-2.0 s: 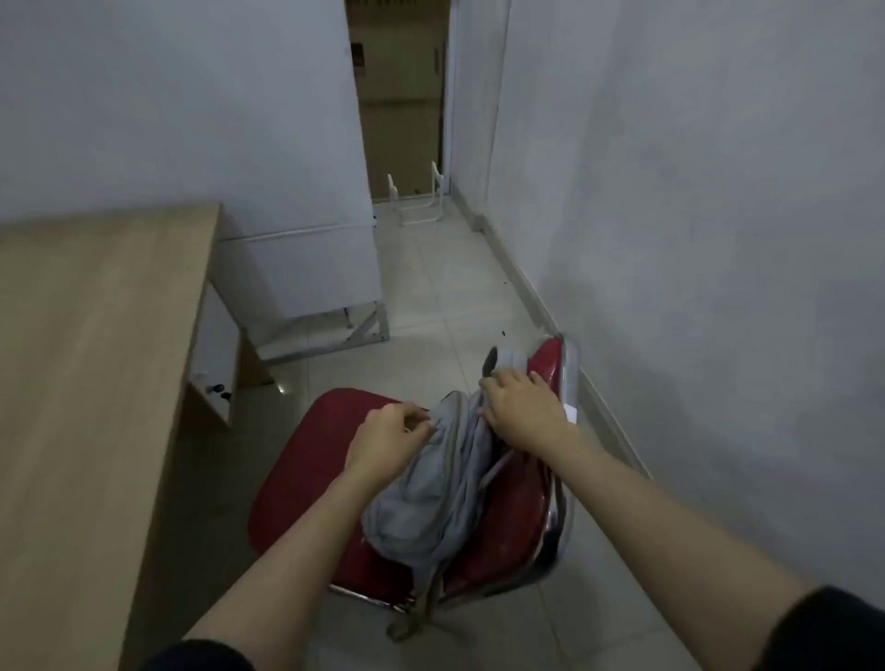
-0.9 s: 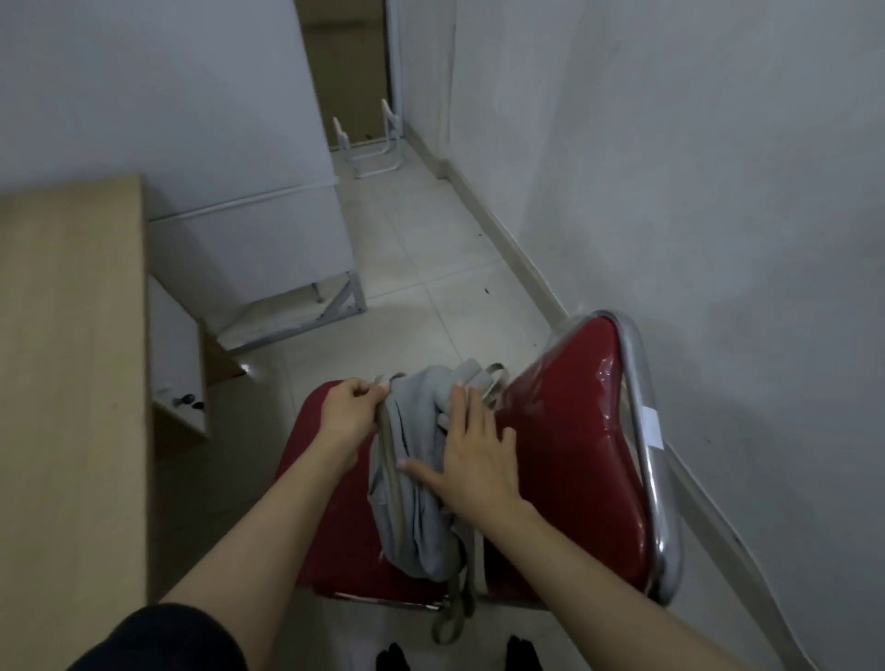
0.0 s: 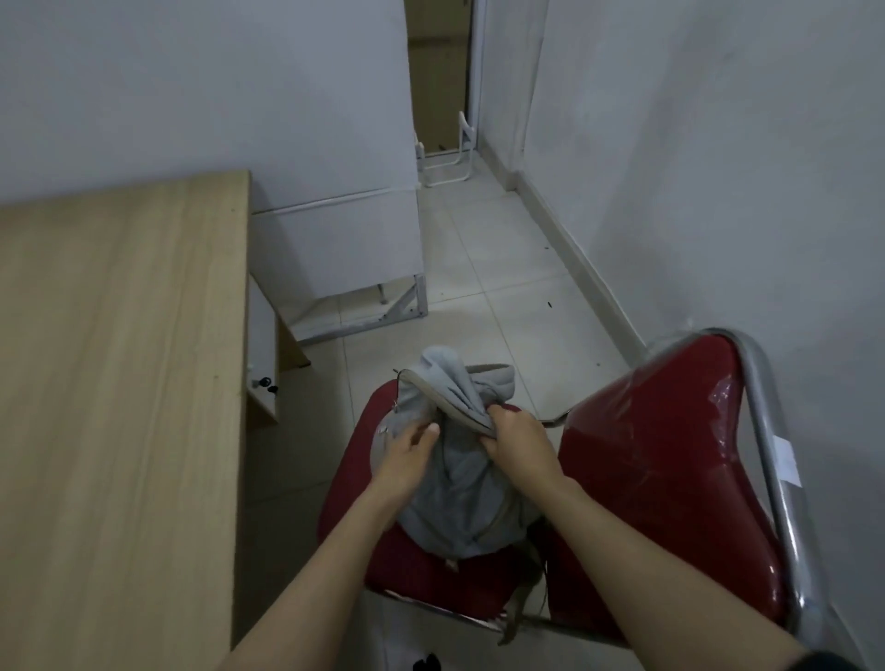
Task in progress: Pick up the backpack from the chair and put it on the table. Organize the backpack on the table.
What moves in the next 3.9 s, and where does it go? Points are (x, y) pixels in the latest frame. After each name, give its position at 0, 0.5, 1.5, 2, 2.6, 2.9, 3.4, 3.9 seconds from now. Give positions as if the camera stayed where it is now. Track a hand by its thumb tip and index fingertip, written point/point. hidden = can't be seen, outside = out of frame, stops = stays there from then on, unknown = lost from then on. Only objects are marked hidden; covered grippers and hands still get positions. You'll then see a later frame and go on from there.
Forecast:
gray backpack: (456, 463) (477, 499) outside outside (41, 250) (45, 258) outside (7, 238)
left hand: (437, 421)/(440, 412) (432, 459)/(422, 447) outside outside (17, 236)/(26, 230) (44, 275)/(41, 263) (14, 238)/outside (89, 255)/(95, 254)
right hand: (481, 427)/(487, 421) (463, 407)/(454, 399) outside outside (109, 177)/(124, 186) (111, 239)/(169, 205) (84, 221)/(127, 199) (175, 254)/(192, 248)

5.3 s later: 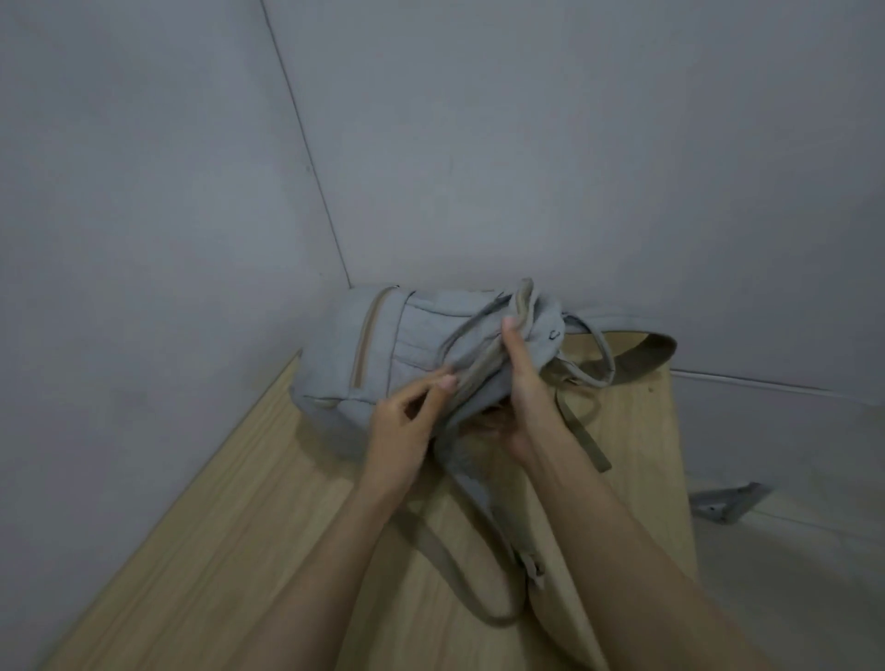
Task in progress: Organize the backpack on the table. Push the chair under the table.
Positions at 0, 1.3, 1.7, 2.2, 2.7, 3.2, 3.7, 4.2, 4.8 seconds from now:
gray backpack: (422, 360) (444, 370) (453, 374) (446, 381) (433, 377) (433, 383) (435, 367) stops
left hand: (450, 381)/(462, 380) (334, 373)/(334, 373) (511, 417)/(481, 372) (598, 469)/(565, 385) (543, 424)/(544, 387) (562, 488)/(540, 416) outside/(748, 666) unknown
right hand: (491, 313)/(471, 349) (529, 379)/(542, 375) (549, 409)/(589, 402) (614, 388)/(623, 387) (597, 310)/(598, 330) (600, 371)/(594, 383) outside unknown

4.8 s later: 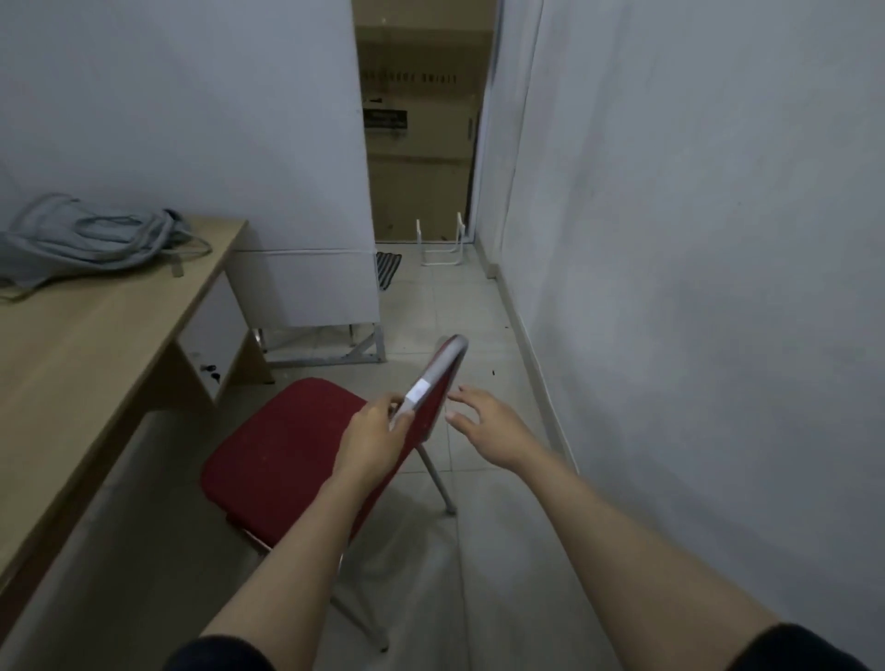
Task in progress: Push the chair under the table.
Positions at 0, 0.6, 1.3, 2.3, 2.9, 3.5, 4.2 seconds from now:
red chair with chrome frame: (332, 457) (382, 408) (405, 390) (397, 348) (407, 358) (401, 394) (302, 387)
left hand: (410, 404)/(403, 397) (435, 400)/(414, 397) (428, 390)/(400, 411) (403, 331)/(377, 365) (428, 355)/(395, 389) (431, 393)/(388, 438) (325, 378)/(296, 399)
right hand: (447, 413)/(448, 391) (433, 372)/(423, 351) (442, 386)/(437, 358) (413, 318)/(402, 315) (431, 341)/(443, 322) (426, 369)/(426, 357) (324, 365)/(328, 350)

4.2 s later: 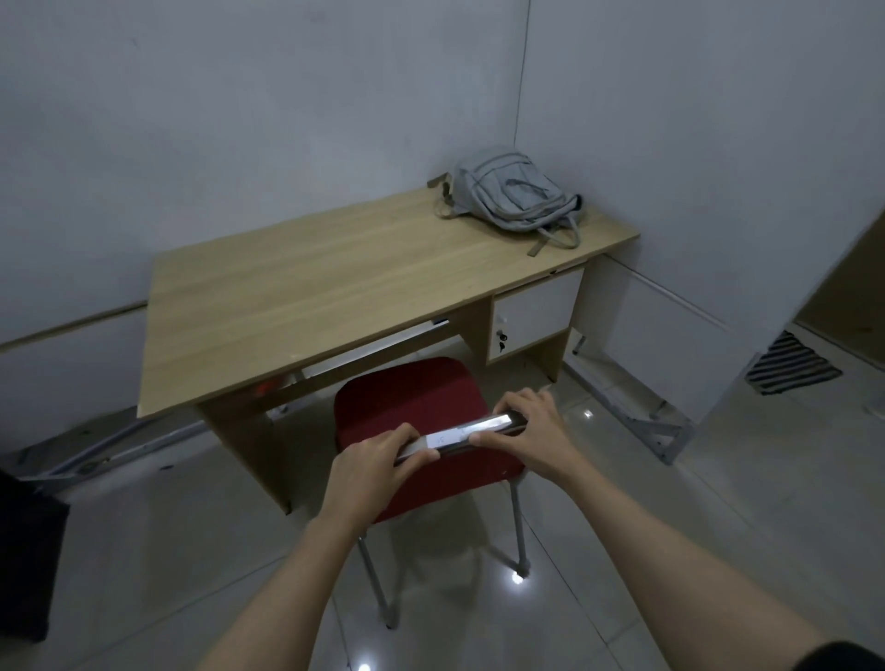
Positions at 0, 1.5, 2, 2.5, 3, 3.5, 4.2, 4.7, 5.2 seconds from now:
red chair with chrome frame: (426, 436) (445, 356) (442, 348) (421, 332) (396, 310) (407, 313) (405, 325) (411, 325) (418, 324)
left hand: (437, 452)/(417, 440) (453, 343)/(429, 349) (419, 337)/(404, 337) (384, 312)/(375, 314) (363, 286)/(353, 293) (376, 291)/(370, 291) (376, 307)/(369, 311) (379, 309)/(372, 302) (382, 306)/(377, 302)
right hand: (469, 436)/(494, 426) (486, 309)/(535, 306) (454, 317)/(460, 316) (423, 289)/(440, 290) (401, 269)/(419, 271) (414, 269)/(432, 269) (414, 292)/(431, 291) (434, 291)/(437, 276) (439, 289)/(439, 278)

